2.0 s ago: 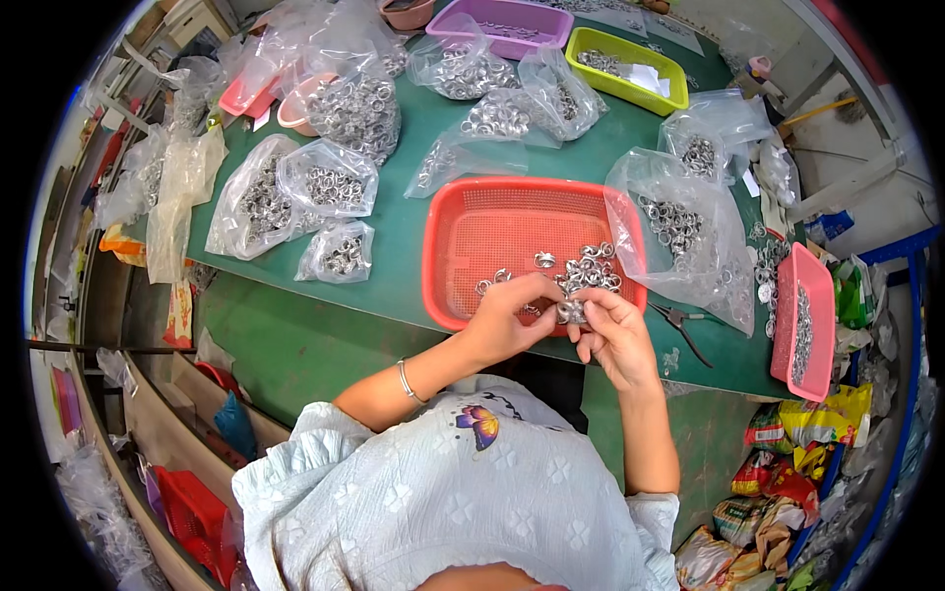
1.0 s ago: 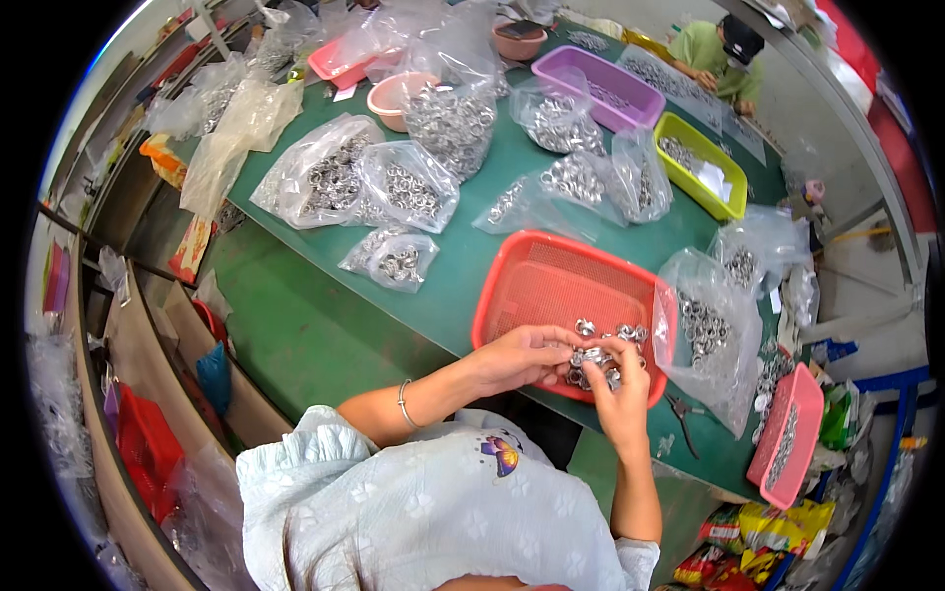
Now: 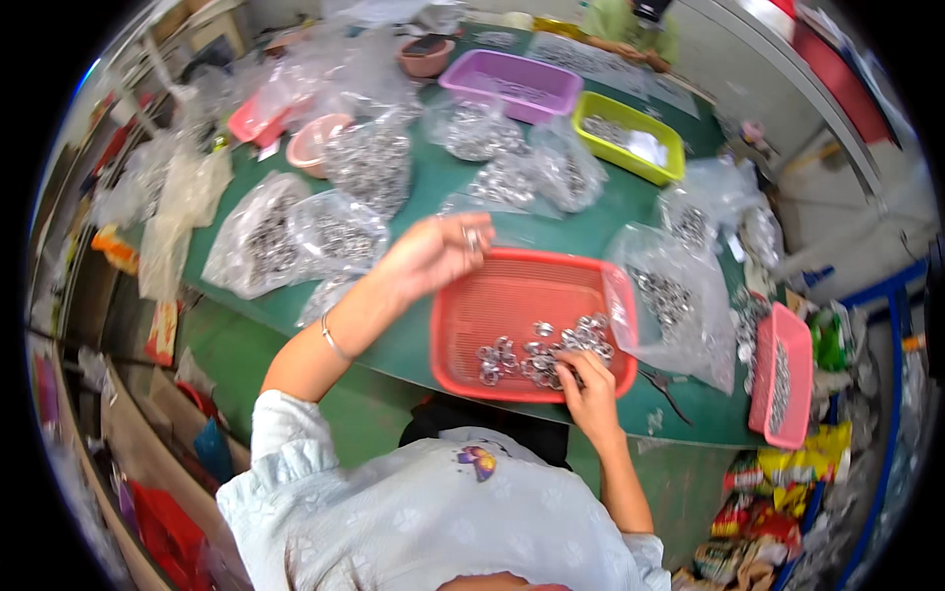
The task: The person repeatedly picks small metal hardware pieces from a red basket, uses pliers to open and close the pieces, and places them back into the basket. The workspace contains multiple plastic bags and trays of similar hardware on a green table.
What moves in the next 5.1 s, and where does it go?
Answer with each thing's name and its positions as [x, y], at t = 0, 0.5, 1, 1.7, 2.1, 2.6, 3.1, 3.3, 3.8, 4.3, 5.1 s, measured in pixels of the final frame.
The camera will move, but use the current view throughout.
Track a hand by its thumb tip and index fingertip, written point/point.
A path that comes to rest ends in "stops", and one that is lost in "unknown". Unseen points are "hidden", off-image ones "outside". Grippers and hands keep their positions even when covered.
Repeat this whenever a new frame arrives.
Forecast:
bunch of silver metal rings: [474, 238] [679, 200] hidden hidden hidden hidden hidden hidden hidden hidden hidden
bunch of silver metal rings: hidden hidden hidden [560, 344] [562, 349] [571, 356] [573, 356] [561, 356] [559, 369] [564, 362] [570, 367]
left hand: [472, 233]/[490, 219] [690, 200]/[674, 175] [519, 341]/[530, 323] [544, 359]/[555, 324] [552, 363]/[558, 333] [562, 371]/[566, 346] [554, 365]/[559, 338] [559, 371]/[564, 344] [557, 380]/[564, 347] [555, 374]/[563, 355] [559, 380]/[565, 351]
right hand: [562, 369]/[564, 357] [551, 368]/[558, 358] [573, 344]/[576, 321] [568, 347]/[558, 336] [573, 354]/[573, 340] [585, 353]/[581, 337] [583, 362]/[587, 348] [568, 371]/[569, 358] [578, 367]/[575, 361] [577, 368]/[576, 353] [572, 372]/[572, 352]

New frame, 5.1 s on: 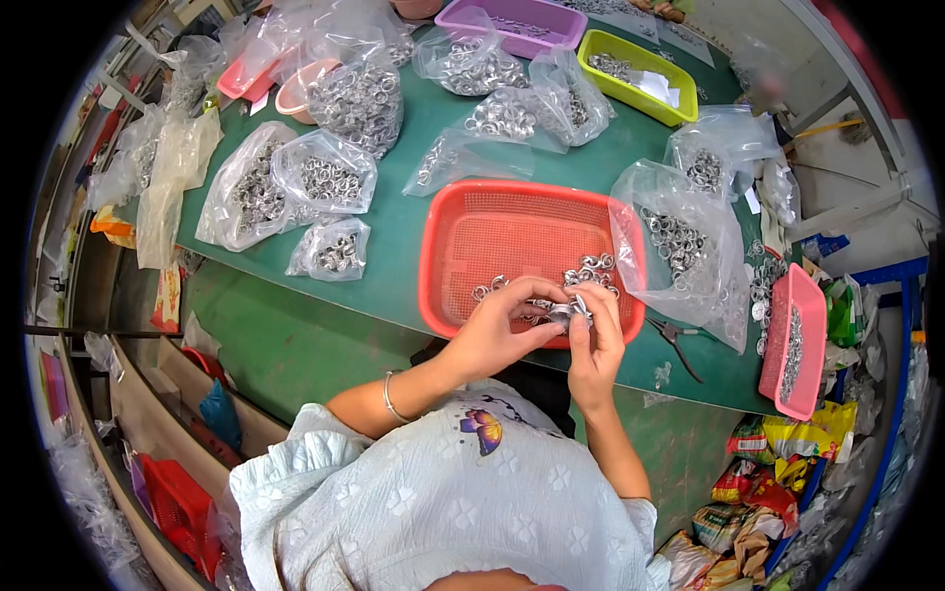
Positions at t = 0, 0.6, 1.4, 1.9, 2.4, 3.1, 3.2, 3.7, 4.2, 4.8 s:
black-handled pliers: [670, 334] [670, 334] [670, 334] [674, 350] [609, 349] [606, 353] [603, 350] [600, 345] [584, 330] [657, 358]
bunch of silver metal rings: [569, 310] [575, 331] [566, 310] [564, 306] [581, 317] [600, 346] [599, 343] [592, 337] [562, 314] [556, 221]
left hand: [557, 324]/[564, 293] [569, 327]/[582, 321] [568, 320]/[580, 308] [564, 315]/[576, 301] [575, 329]/[588, 309] [585, 358]/[596, 350] [583, 354]/[593, 347] [576, 349]/[590, 338] [557, 334]/[574, 306] [558, 229]/[562, 209]
right hand: [571, 315]/[571, 293] [566, 342]/[579, 309] [655, 345]/[661, 336] [674, 354]/[689, 332] [603, 370]/[618, 335] [610, 350]/[618, 324] [607, 348]/[615, 326] [603, 342]/[612, 340] [594, 339]/[601, 336] [645, 361]/[660, 362]

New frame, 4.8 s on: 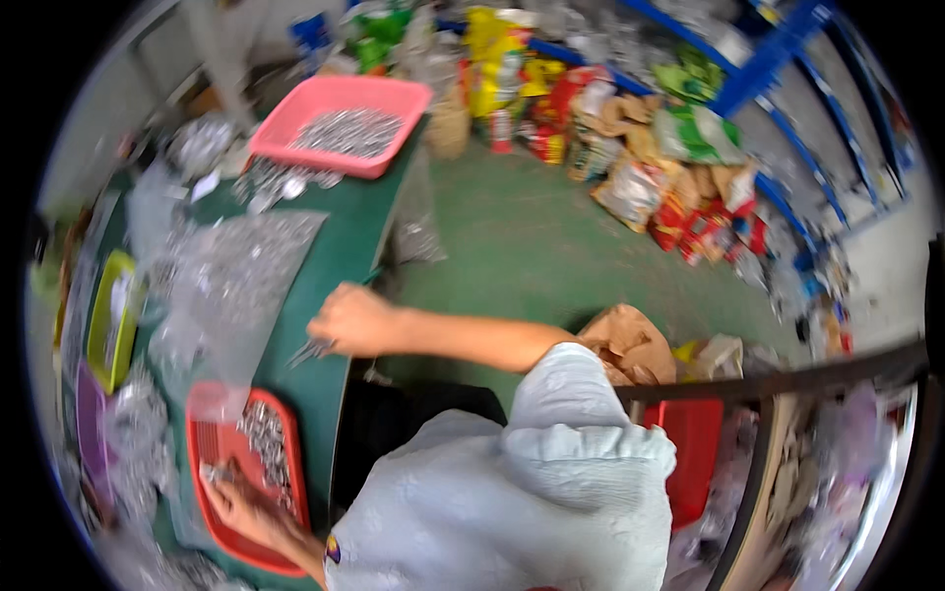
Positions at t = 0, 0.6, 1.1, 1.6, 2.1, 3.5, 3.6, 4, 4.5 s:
black-handled pliers: [320, 347] [303, 317] stops
bunch of silver metal rings: [211, 473] [258, 437] [277, 432] [282, 450] [288, 450] [283, 448] [288, 448] [285, 450] [281, 432]
left hand: [214, 478]/[204, 462] [265, 443]/[244, 427] [291, 441]/[259, 423] [291, 460]/[266, 442] [287, 462]/[275, 450] [290, 459]/[279, 455] [291, 459]/[279, 456] [282, 459]/[280, 455] [265, 472]/[266, 454]
right hand: [330, 352]/[329, 335] [302, 372]/[283, 355] [285, 437]/[261, 410] [291, 447]/[269, 436] [278, 433]/[279, 440] [278, 439]/[279, 437] [280, 437]/[281, 433] [283, 443]/[279, 437] [267, 420]/[267, 435]

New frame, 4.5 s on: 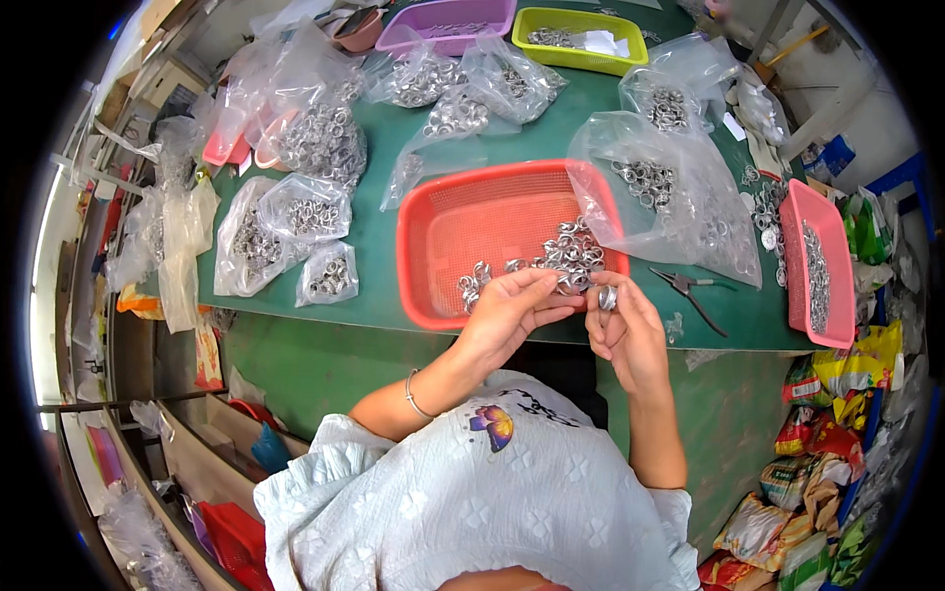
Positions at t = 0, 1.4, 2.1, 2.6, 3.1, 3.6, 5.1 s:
bunch of silver metal rings: [605, 298] [484, 120] [490, 99] [415, 138] [327, 200] [399, 156] hidden
left hand: [547, 276]/[565, 275] [493, 142]/[488, 117] [485, 113]/[493, 102] [474, 84]/[484, 72] [326, 191]/[338, 178] [403, 160]/[418, 150] [525, 278]/[519, 238]
right hand: [621, 285]/[598, 281] [556, 294]/[555, 283] [550, 290]/[549, 283] [549, 291]/[547, 284] [553, 289]/[551, 282] [554, 286]/[553, 280] [544, 251]/[532, 243]

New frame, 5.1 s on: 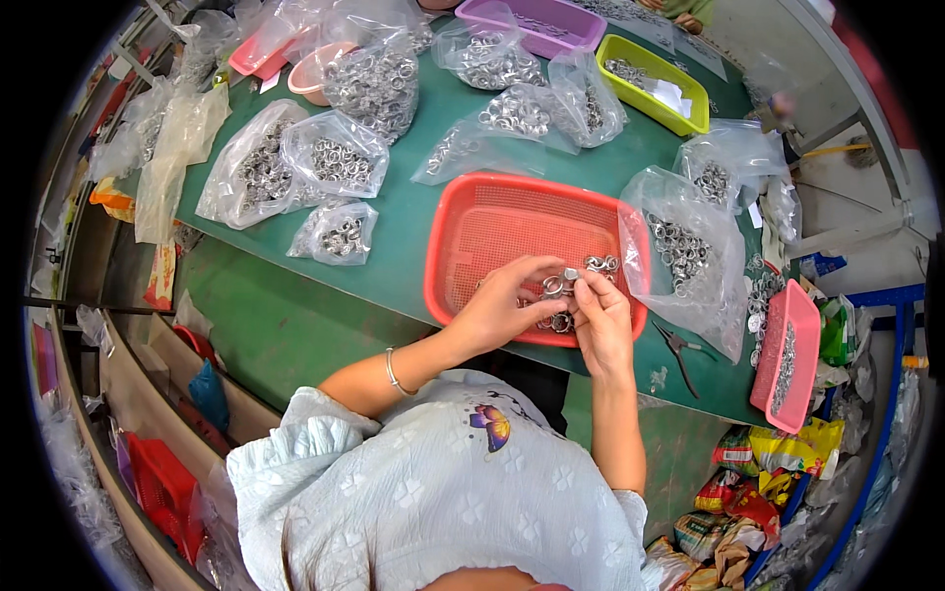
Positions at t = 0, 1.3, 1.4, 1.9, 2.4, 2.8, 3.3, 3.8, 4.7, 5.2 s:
black-handled pliers: [676, 346] [676, 346] [676, 346] [676, 352] [674, 356] [670, 357] [632, 358] [605, 354] [597, 343] [600, 353]
bunch of silver metal rings: [561, 282] [572, 294] [570, 297] [556, 300] [567, 301] [564, 297] [583, 315] [598, 343] [589, 337] [592, 349]
left hand: [554, 302]/[559, 261] [559, 308]/[564, 289] [560, 311]/[564, 292] [554, 313]/[562, 299] [555, 315]/[559, 303] [552, 313]/[556, 300] [572, 329]/[576, 316] [587, 352]/[596, 326] [572, 344]/[585, 324] [574, 353]/[589, 330]
right hand: [580, 282]/[569, 270] [593, 301]/[591, 293] [592, 301]/[588, 292] [667, 356]/[682, 339] [676, 358]/[690, 341] [663, 363]/[680, 347] [624, 366]/[639, 344] [584, 365]/[606, 332] [590, 333]/[607, 298] [605, 349]/[609, 318]

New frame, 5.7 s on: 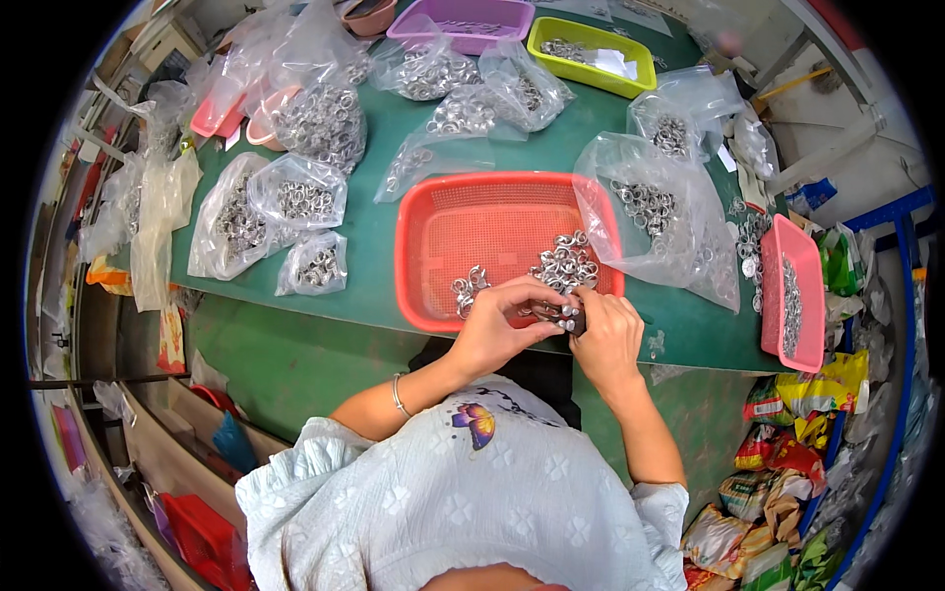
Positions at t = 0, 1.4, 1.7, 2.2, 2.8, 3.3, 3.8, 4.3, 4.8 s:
black-handled pliers: [573, 316] [668, 310] [660, 306] [670, 305] stops
bunch of silver metal rings: [567, 316] [534, 265] [543, 273] [571, 301] [564, 304] [564, 305] [577, 295] [551, 283] [708, 135]
left hand: [556, 332]/[564, 304] [534, 283]/[533, 250] [544, 291]/[542, 260] [560, 313]/[570, 287] [547, 301]/[571, 283] [543, 305]/[570, 283] [544, 264]/[567, 248] [539, 285]/[553, 268] [536, 304]/[548, 275]
right hand: [574, 305]/[579, 292] [653, 316]/[672, 289] [645, 303]/[658, 280] [581, 303]/[563, 296] [578, 298]/[560, 299] [564, 309]/[567, 300] [582, 296]/[577, 283] [554, 298]/[557, 273] [696, 136]/[703, 129]

